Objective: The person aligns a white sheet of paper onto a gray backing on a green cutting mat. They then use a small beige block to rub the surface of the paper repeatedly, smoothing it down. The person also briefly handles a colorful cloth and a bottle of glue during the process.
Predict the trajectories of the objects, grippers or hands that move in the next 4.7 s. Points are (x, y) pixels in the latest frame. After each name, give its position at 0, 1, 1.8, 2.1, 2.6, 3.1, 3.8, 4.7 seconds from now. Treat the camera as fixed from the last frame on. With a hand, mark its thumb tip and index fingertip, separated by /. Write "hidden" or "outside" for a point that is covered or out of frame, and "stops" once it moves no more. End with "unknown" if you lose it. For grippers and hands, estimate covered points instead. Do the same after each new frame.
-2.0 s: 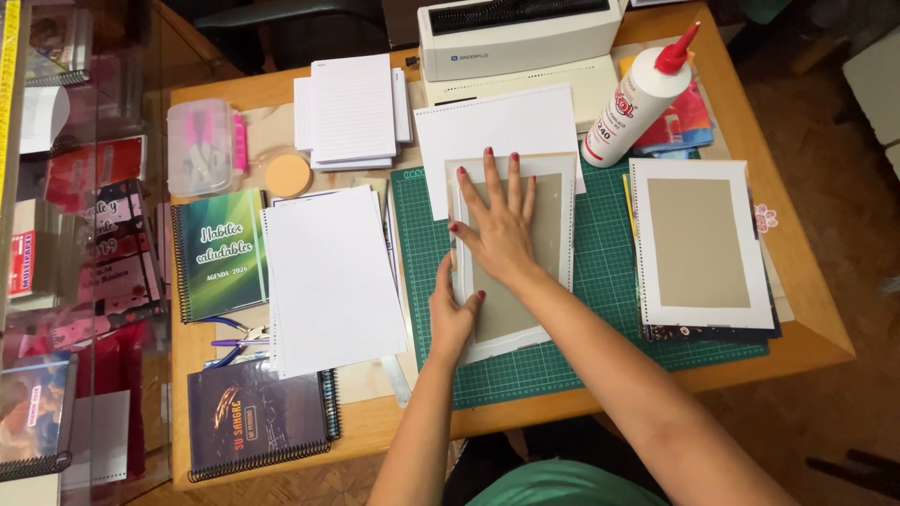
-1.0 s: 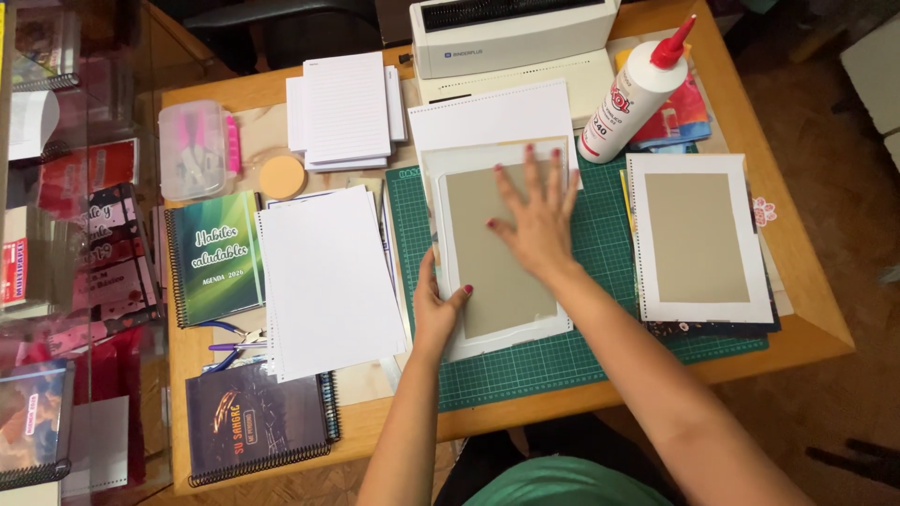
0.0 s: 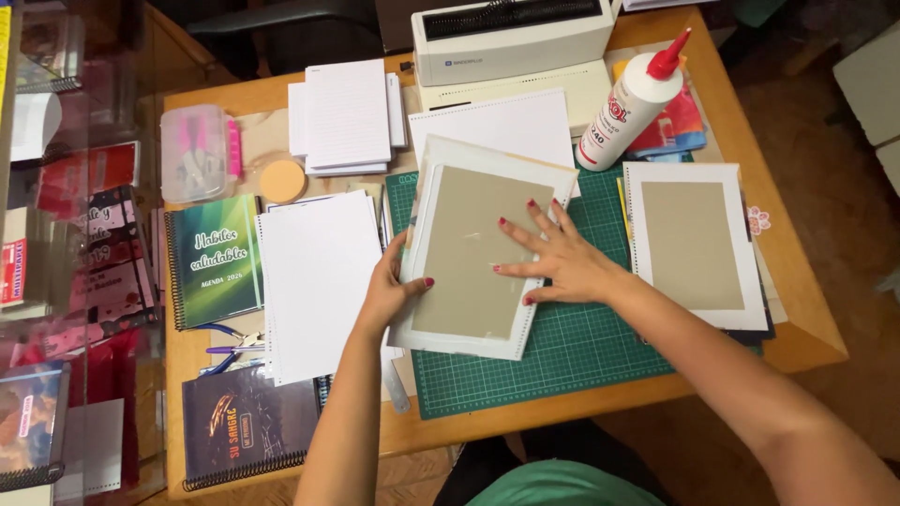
gray cover board with white border: (481, 250) (499, 244) (490, 246) (488, 252) (485, 253) (490, 253) (505, 254) (507, 254)
left hand: (434, 281)/(414, 228) (403, 259)/(381, 200) (429, 273)/(395, 239) (430, 278)/(396, 242) (428, 279)/(395, 245) (433, 279)/(401, 244) (453, 276)/(421, 239) (447, 275)/(422, 243)
right hand: (522, 307)/(496, 271) (553, 205)/(576, 116) (553, 212)/(585, 155) (551, 205)/(568, 157) (548, 204)/(563, 155) (533, 216)/(544, 166) (462, 251)/(465, 200) (420, 287)/(419, 230)

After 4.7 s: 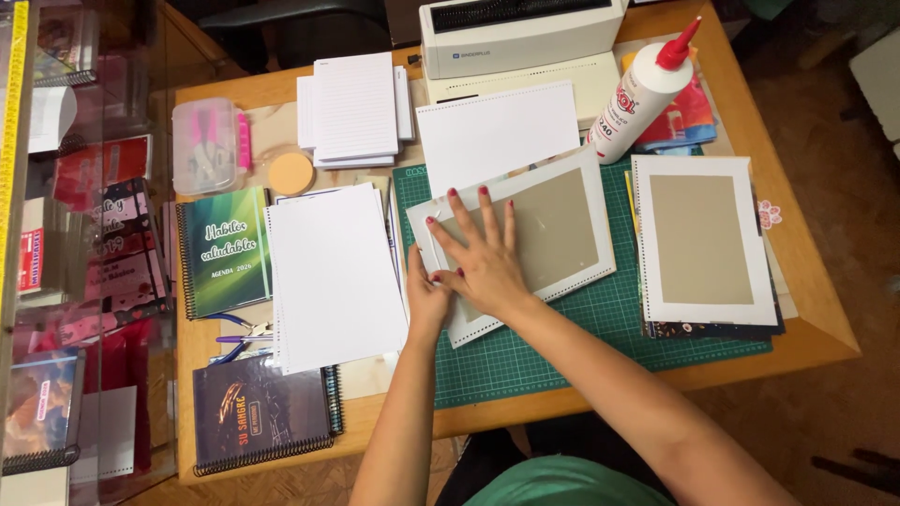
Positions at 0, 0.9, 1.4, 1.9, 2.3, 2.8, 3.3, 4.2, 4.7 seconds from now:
gray cover board with white border: (513, 246) (507, 244) (505, 245) (507, 247) (500, 244) (510, 269) (509, 243) (510, 254) (513, 259)
left hand: (453, 268)/(428, 235) (456, 270)/(426, 237) (456, 276)/(421, 240) (461, 275)/(429, 241) (454, 268)/(421, 232) (452, 267)/(443, 217) (393, 250)/(383, 219) (465, 254)/(422, 228) (468, 260)/(428, 237)
right hand: (426, 278)/(426, 221) (446, 258)/(452, 206) (555, 208)/(574, 165) (572, 227)/(551, 181) (529, 271)/(490, 230) (540, 260)/(521, 160) (548, 227)/(567, 131) (452, 259)/(444, 210) (442, 256)/(441, 211)

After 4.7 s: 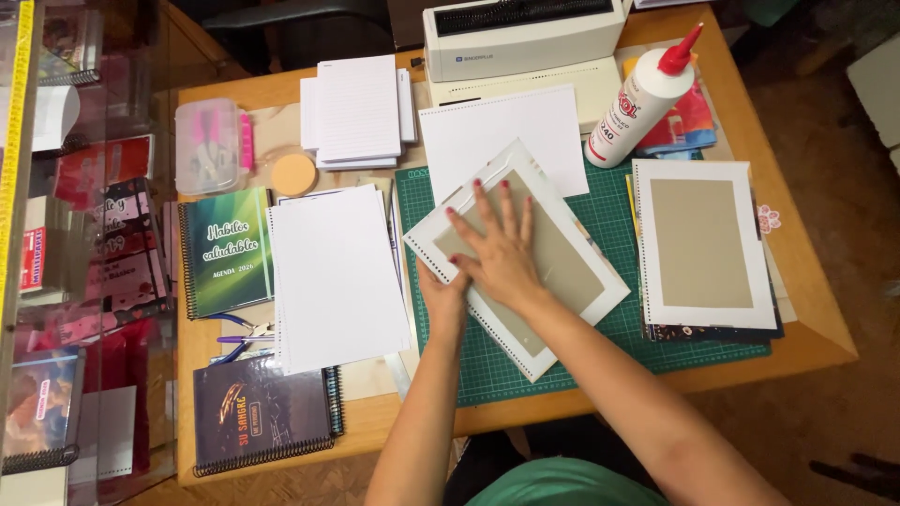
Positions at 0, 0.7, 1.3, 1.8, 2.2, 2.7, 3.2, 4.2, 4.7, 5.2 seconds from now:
gray cover board with white border: (516, 260) (514, 266) (516, 267) (516, 268) (516, 268) (510, 271) (506, 273) (507, 277) (456, 245) (504, 300)
left hand: (472, 260)/(432, 238) (473, 269)/(431, 243) (472, 269)/(427, 244) (473, 271)/(427, 245) (474, 269)/(430, 242) (466, 271)/(411, 245) (463, 276)/(410, 249) (461, 273)/(424, 242) (424, 223)/(398, 188) (517, 260)/(543, 234)
right hand: (446, 256)/(445, 212) (508, 225)/(505, 179) (508, 208)/(510, 168) (495, 210)/(497, 168) (471, 244)/(468, 198) (480, 253)/(470, 215) (500, 237)/(500, 192) (470, 298)/(445, 255) (502, 311)/(483, 263) (600, 266)/(601, 222)

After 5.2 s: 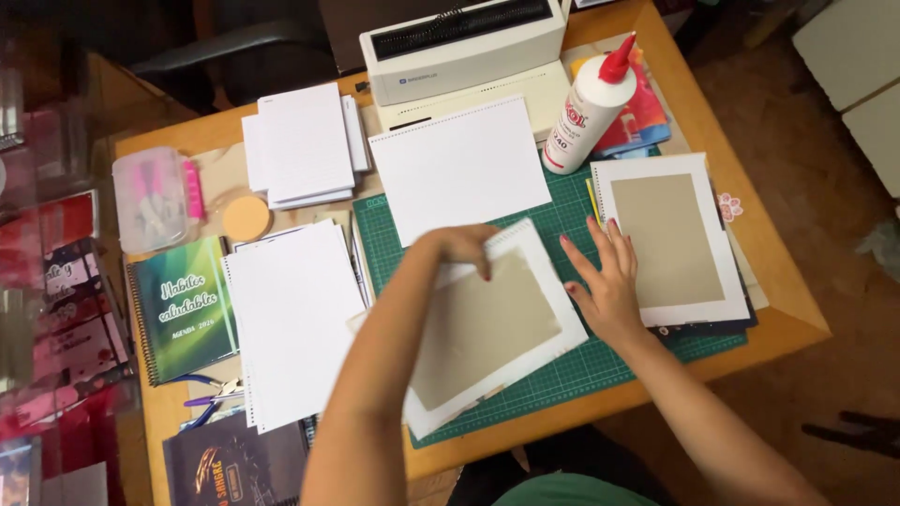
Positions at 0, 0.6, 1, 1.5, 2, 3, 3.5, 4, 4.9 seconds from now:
gray cover board with white border: (475, 326) (495, 316) (489, 280) (490, 282) (499, 306) (501, 319) stops
colorful red and yellow cloth: (633, 111) (633, 111) (633, 111) (633, 111) (633, 111) (633, 111) (633, 111) (631, 99) (493, 215)
left hand: (485, 281)/(509, 250) (512, 274)/(530, 243) (506, 266)/(486, 223) (501, 243)/(472, 219) (516, 291)/(495, 237) (510, 310)/(504, 248) (554, 241)/(562, 204) (572, 216)/(580, 190) (465, 228)/(478, 205)
right hand: (564, 286)/(561, 240) (570, 285)/(566, 253) (563, 276)/(557, 250) (585, 246)/(580, 223) (584, 247)/(580, 223) (552, 259)/(553, 230) (605, 153)/(616, 127) (608, 115)/(621, 91) (474, 256)/(505, 201)

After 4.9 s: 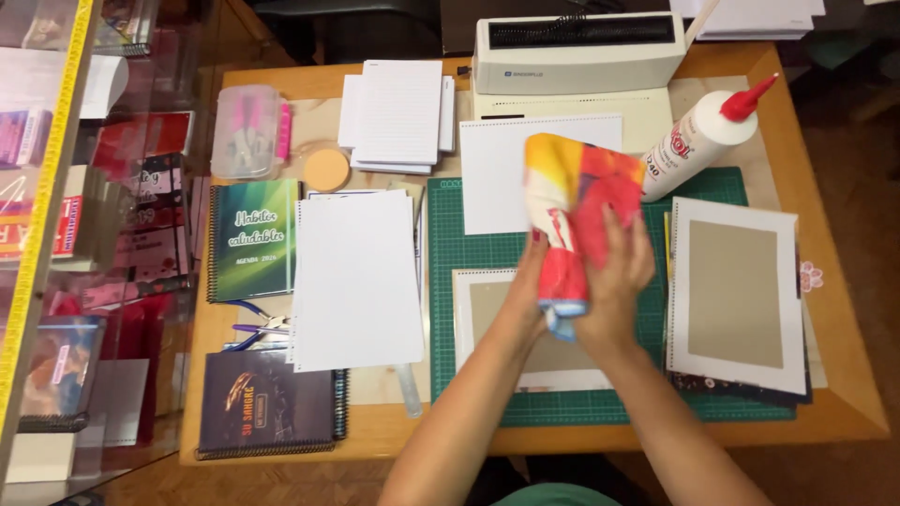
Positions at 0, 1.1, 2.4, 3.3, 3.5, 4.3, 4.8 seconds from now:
colorful red and yellow cloth: (579, 218) (442, 265) (404, 363) (363, 373) stops
white hole-punched paper sheet: (520, 173) (520, 173) (520, 173) (520, 173) (520, 173) (519, 183) (524, 303)
left hand: (547, 224)/(559, 207) (440, 250)/(416, 240) (390, 363)/(379, 338) (421, 276)/(414, 273) (431, 212)/(441, 221) (469, 182)/(464, 172) (438, 298)/(444, 304)
right hand: (553, 253)/(603, 206) (471, 301)/(453, 275) (423, 373)/(429, 302) (604, 241)/(593, 243) (633, 190)/(612, 224) (598, 195)/(607, 189) (604, 307)/(597, 281)

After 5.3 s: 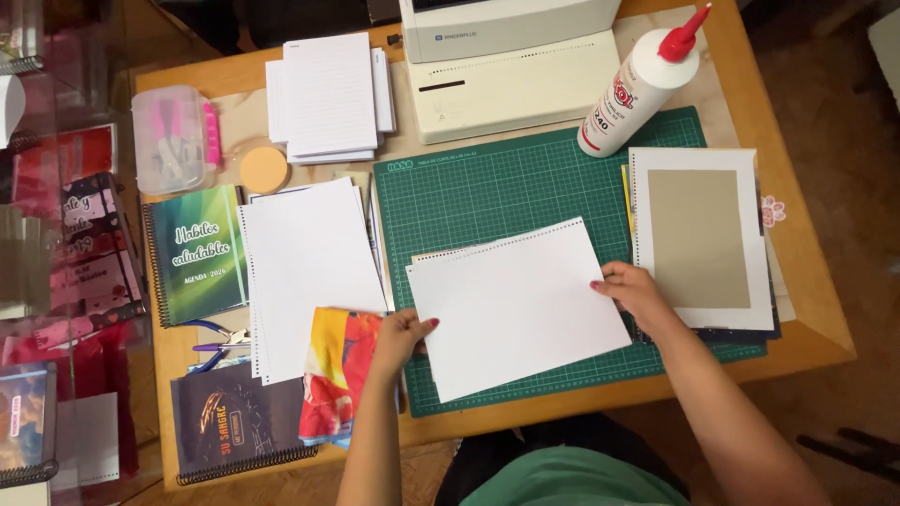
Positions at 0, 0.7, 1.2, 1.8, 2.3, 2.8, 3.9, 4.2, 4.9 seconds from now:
left hand: (433, 324)/(429, 326) (426, 290)/(427, 305) (423, 292)/(414, 287) (439, 299)/(427, 272) stops
right hand: (594, 286)/(595, 276) (596, 280)/(598, 276) (593, 282)/(595, 277) (591, 283)/(594, 277) (595, 283)/(597, 278) (594, 283)/(597, 279) (592, 264)/(594, 272) (583, 254)/(590, 266) (584, 253)/(591, 267)

